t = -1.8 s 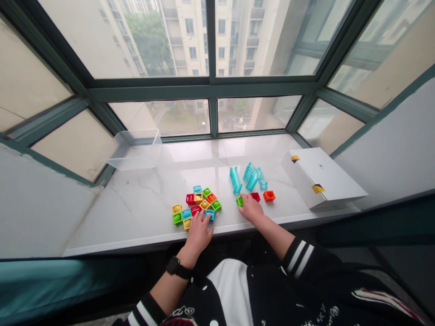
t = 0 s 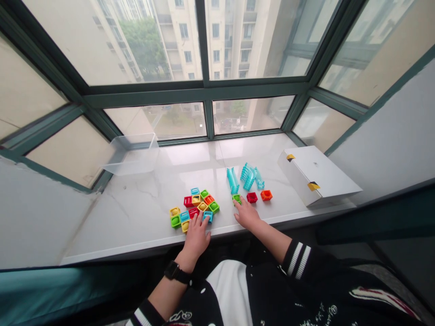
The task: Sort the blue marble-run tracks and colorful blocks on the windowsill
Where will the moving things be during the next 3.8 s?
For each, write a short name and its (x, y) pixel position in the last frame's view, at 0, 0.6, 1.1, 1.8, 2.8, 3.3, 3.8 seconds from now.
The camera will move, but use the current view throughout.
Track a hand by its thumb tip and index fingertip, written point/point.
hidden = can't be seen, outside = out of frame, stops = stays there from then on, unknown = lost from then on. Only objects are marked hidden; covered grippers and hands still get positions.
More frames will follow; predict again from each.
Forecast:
blue block: (208, 216) (208, 216) (209, 218) (222, 216) (227, 217) (222, 217) (225, 220)
left hand: (208, 232)/(209, 217) (207, 232)/(210, 216) (206, 228)/(207, 212) (208, 227)/(207, 213) (224, 221)/(224, 214) (217, 216)/(217, 218) (221, 220)/(220, 220)
right hand: (236, 214)/(234, 200) (221, 227)/(213, 217) (216, 229)/(209, 222) (224, 220)/(229, 216) (232, 221)/(229, 212) (227, 227)/(226, 207) (224, 233)/(221, 211)

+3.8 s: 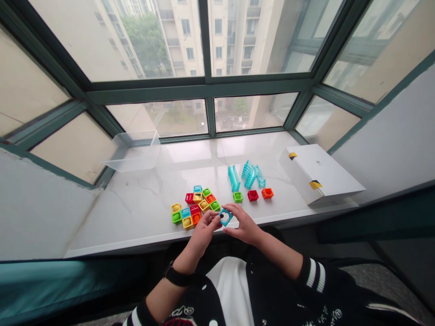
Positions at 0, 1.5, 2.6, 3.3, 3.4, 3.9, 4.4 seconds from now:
blue block: (226, 216) (258, 209) stops
orange block: (196, 218) (196, 218) (196, 218) (197, 220) (197, 220) (198, 222) (228, 203)
left hand: (221, 216)/(220, 216) (197, 218)/(199, 215) (190, 225)/(192, 214) (189, 226)/(195, 213) (190, 226)/(195, 212) (190, 227)/(195, 213) (198, 222)/(199, 211)
right hand: (224, 230)/(221, 208) (255, 213)/(258, 203) (246, 205)/(243, 202) (206, 230)/(200, 221) (206, 230)/(200, 221) (207, 225)/(206, 224) (234, 209)/(238, 208)

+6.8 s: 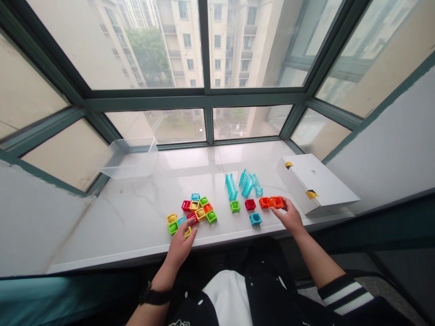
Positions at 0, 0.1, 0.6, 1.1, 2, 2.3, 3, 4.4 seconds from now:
orange block: (277, 203) (275, 201) (268, 199) stops
left hand: (196, 228)/(196, 219) (196, 228)/(196, 220) (194, 231)/(193, 223) (196, 231)/(196, 225) (196, 233)/(195, 226) (195, 232)/(194, 226) (189, 231)/(189, 225) (188, 235)/(190, 236)
right hand: (271, 207)/(277, 197) (271, 205)/(277, 196) (264, 203)/(269, 194) (263, 204)/(269, 195) (262, 204)/(268, 195) (263, 205)/(269, 195) (263, 205)/(268, 195) (248, 216)/(245, 215)

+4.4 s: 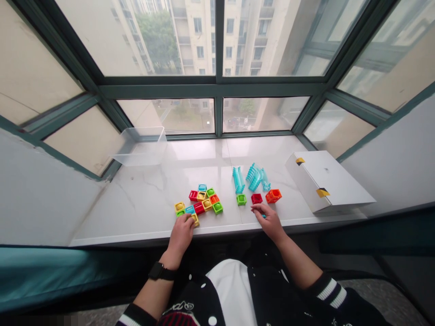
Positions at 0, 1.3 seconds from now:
yellow block: (194, 220) (225, 221)
left hand: (194, 223)/(196, 224) (222, 223)/(220, 222)
right hand: (255, 210)/(251, 208) (228, 228)/(227, 215)

